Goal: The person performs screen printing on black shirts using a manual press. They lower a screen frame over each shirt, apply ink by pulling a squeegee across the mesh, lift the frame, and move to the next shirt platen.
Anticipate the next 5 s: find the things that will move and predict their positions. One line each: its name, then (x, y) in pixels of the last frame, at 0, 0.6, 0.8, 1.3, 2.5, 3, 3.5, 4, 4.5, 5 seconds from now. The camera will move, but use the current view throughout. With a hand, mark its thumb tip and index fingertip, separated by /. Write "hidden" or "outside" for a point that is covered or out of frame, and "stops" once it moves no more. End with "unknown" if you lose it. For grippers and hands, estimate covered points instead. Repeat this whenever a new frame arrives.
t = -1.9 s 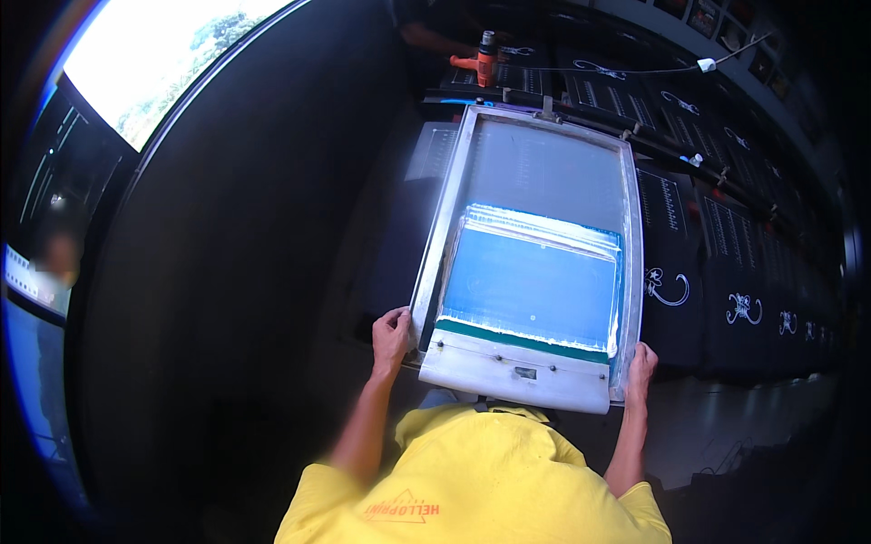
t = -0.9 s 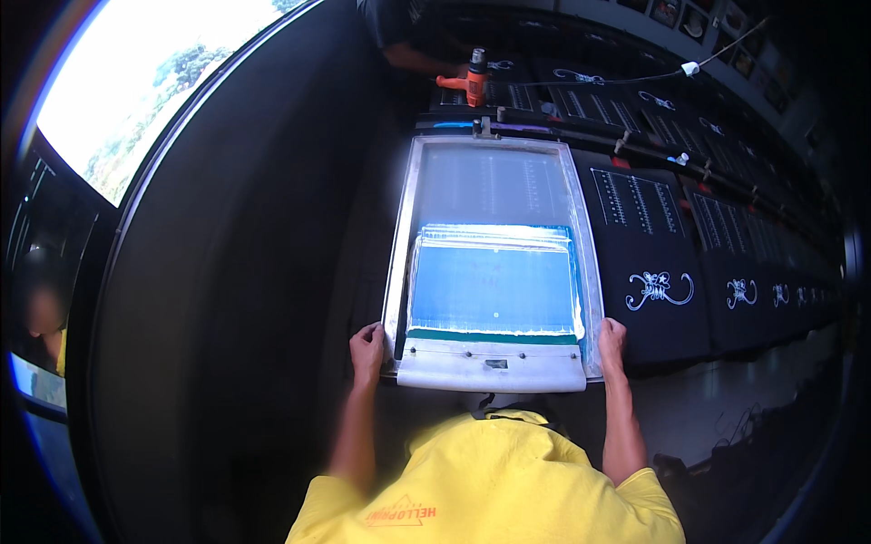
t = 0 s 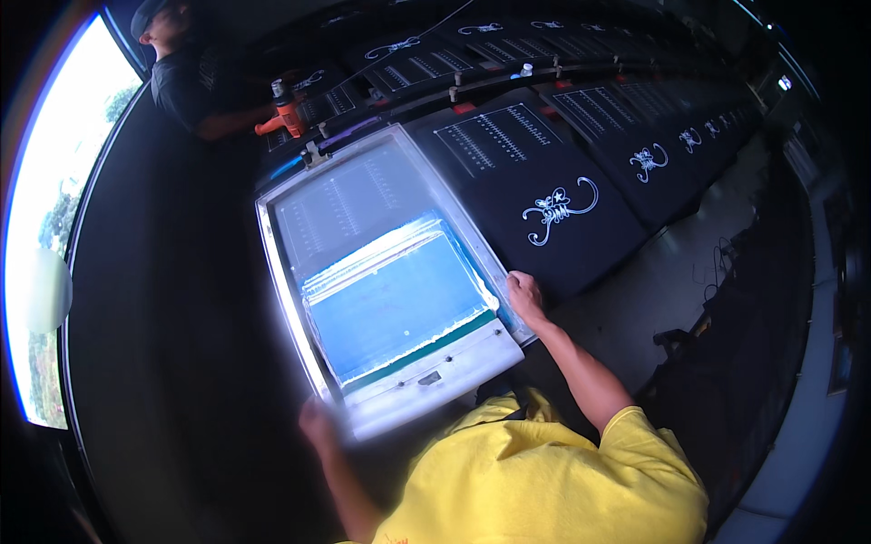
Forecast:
aluminum screen printing frame with blue mesh: (378, 267) (383, 259) (385, 257) (397, 273) (362, 287) (369, 282) (363, 283) (362, 289) (367, 286) (372, 285)
metal squeegee with green blade: (427, 375) (431, 369) (432, 367) (446, 379) (371, 333) (354, 276) (347, 279) (372, 341) (412, 396) (418, 395)
left hand: (316, 398)/(318, 394) (316, 392)/(316, 387) (316, 391)/(318, 387) (396, 440)/(404, 439) (412, 415)/(435, 425) (421, 414)/(432, 432) (413, 414)/(425, 432) (412, 417)/(423, 435) (423, 417)/(428, 431) (361, 443)/(375, 440)
right hand: (508, 275)/(507, 275) (514, 271)/(508, 264) (517, 269)/(513, 259) (491, 342)/(488, 323) (403, 329)/(386, 321) (381, 271)/(365, 263) (368, 278)/(363, 269) (397, 341)/(392, 329) (443, 408)/(426, 390) (495, 326)/(495, 309)

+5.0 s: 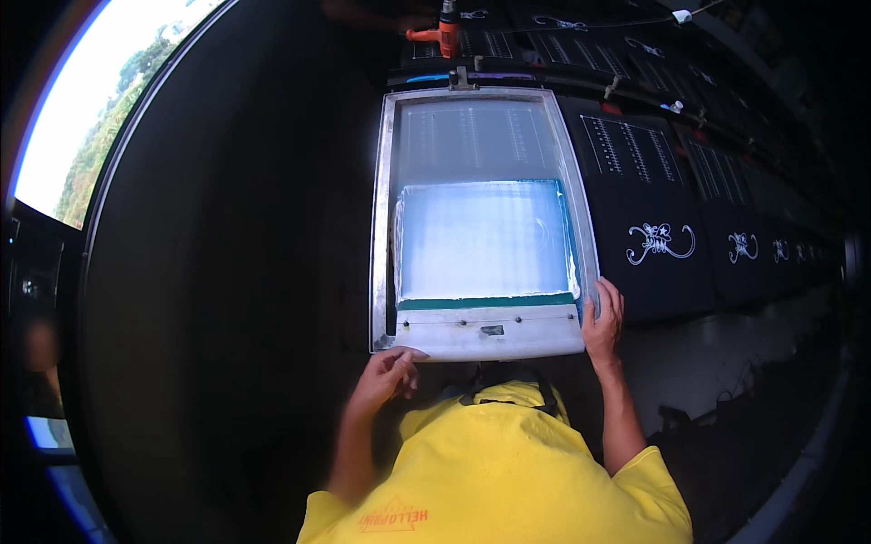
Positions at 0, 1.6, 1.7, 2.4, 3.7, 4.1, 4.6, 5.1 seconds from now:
metal squeegee with green blade: (490, 330) (481, 326) (481, 323) (485, 319) (481, 234) (486, 309) (485, 309) (486, 325)
left hand: (410, 354)/(423, 358) (398, 350)/(408, 324) (399, 343)/(407, 321) (403, 329)/(411, 310) (394, 243)/(404, 232) (402, 323)/(410, 305) (405, 325)/(411, 303) (414, 354)/(416, 318)
right hand: (584, 299)/(591, 284) (565, 339)/(552, 313) (565, 333)/(554, 311) (566, 326)/(559, 309) (564, 241)/(557, 228) (571, 311)/(561, 294) (560, 318)/(557, 296) (551, 339)/(561, 307)

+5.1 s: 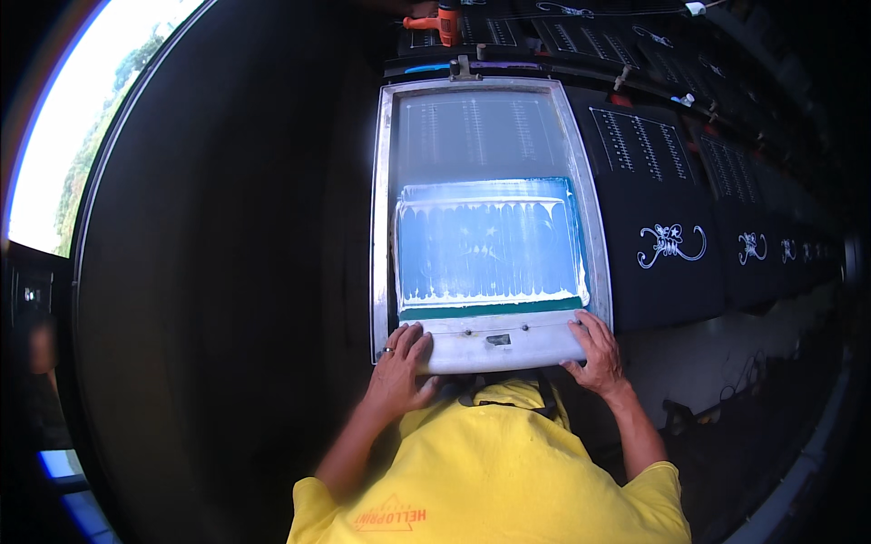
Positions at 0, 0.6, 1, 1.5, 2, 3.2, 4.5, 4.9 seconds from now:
metal squeegee with green blade: (497, 340) (495, 337) (496, 335) (495, 340) (494, 334) (487, 263) (491, 343) (486, 357)
left hand: (421, 369)/(424, 332) (370, 316)/(371, 313) (369, 313)/(370, 313) (388, 346)/(371, 322) (405, 361)/(413, 330) (402, 277)/(412, 256) (404, 361)/(412, 338) (413, 390)/(413, 353)
right hand: (563, 355)/(575, 322) (611, 289)/(611, 279) (613, 285)/(611, 276) (593, 310)/(604, 286) (577, 349)/(562, 318) (570, 269)/(563, 251) (575, 351)/(570, 335) (549, 377)/(563, 347)

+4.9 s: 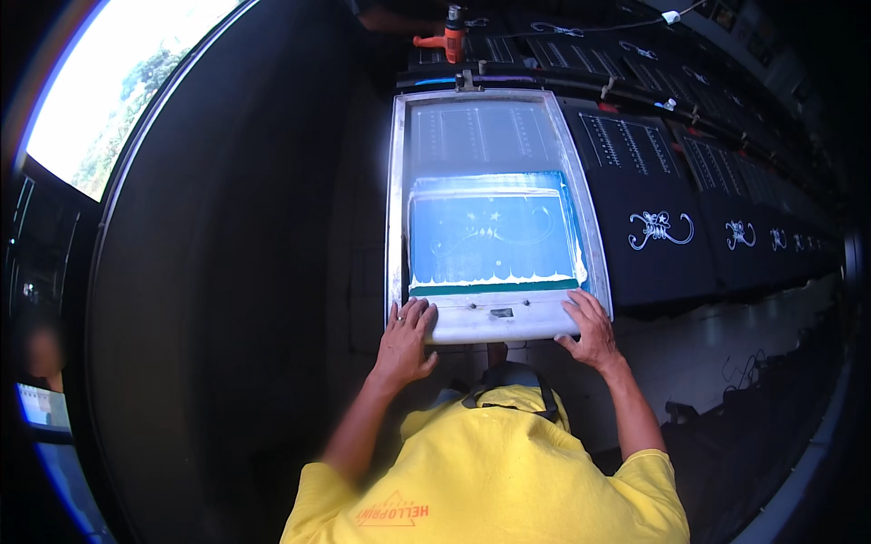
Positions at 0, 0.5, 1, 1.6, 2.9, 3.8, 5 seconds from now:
aluminum screen printing frame with blue mesh: (490, 203) (491, 201) (584, 242) (698, 336) (683, 516) outside outside
metal squeegee with green blade: (499, 313) (501, 312) (561, 382) (632, 425) (708, 460) (567, 537) outside
left hand: (430, 347)/(432, 308) (388, 278)/(389, 285) (463, 327)/(454, 323) (627, 330)/(612, 318) (752, 418)/(746, 417) (645, 530)/(641, 525) outside/(637, 539)
right hand: (558, 332)/(569, 301) (611, 262)/(608, 273) (681, 352)/(672, 358) (697, 468)/(691, 464) outside outside outside

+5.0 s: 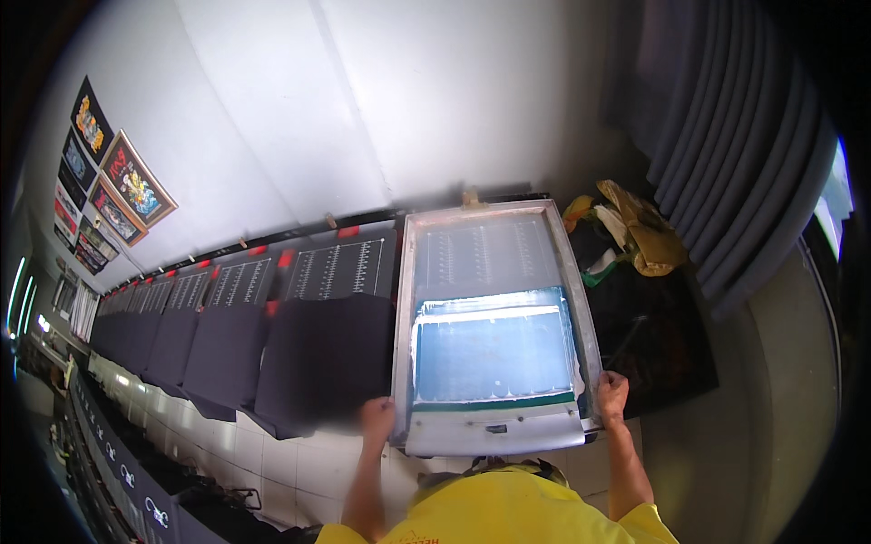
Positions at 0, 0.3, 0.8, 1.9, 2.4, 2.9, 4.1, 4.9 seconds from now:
metal squeegee with green blade: (495, 426) (497, 425) (489, 434) (476, 306) (472, 310) (479, 354) (496, 424) (499, 416)
left hand: (391, 396)/(389, 400) (393, 394)/(391, 399) (447, 474)/(450, 481) (484, 448)/(487, 464) (481, 447)/(484, 462) (481, 444)/(483, 459) (397, 422)/(405, 423) (391, 393)/(390, 397)
right hand: (604, 373)/(603, 375) (604, 368)/(604, 368) (526, 458)/(511, 430) (497, 316)/(497, 305) (492, 316)/(489, 304) (502, 355)/(499, 345) (597, 389)/(604, 375) (602, 372)/(600, 371)

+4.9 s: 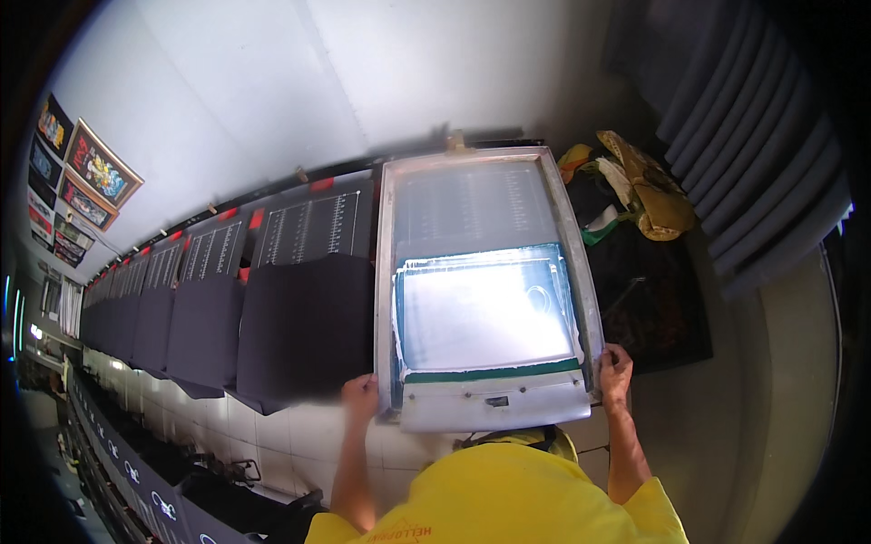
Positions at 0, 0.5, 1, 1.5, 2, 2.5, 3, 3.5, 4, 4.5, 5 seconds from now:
metal squeegee with green blade: (494, 400) (494, 404) (488, 406) (481, 388) (483, 343) (478, 279) (481, 370) (481, 343) (478, 276) (484, 377) (480, 423)
left hand: (375, 375)/(374, 379) (382, 386)/(373, 376) (405, 426)/(419, 400) (399, 397)/(410, 384) (405, 357)/(415, 338) (402, 289)/(411, 278) (398, 380)/(408, 363) (404, 357)/(413, 341) (401, 287)/(410, 278) (395, 383)/(405, 371) (402, 443)/(414, 421)
right hand: (606, 351)/(603, 349) (596, 366)/(605, 349) (569, 415)/(558, 389) (565, 392)/(563, 376) (561, 347)/(553, 332) (556, 277)/(552, 270) (566, 375)/(559, 359) (557, 355)/(552, 334) (555, 276)/(552, 268) (569, 380)/(566, 368) (533, 446)/(555, 408)

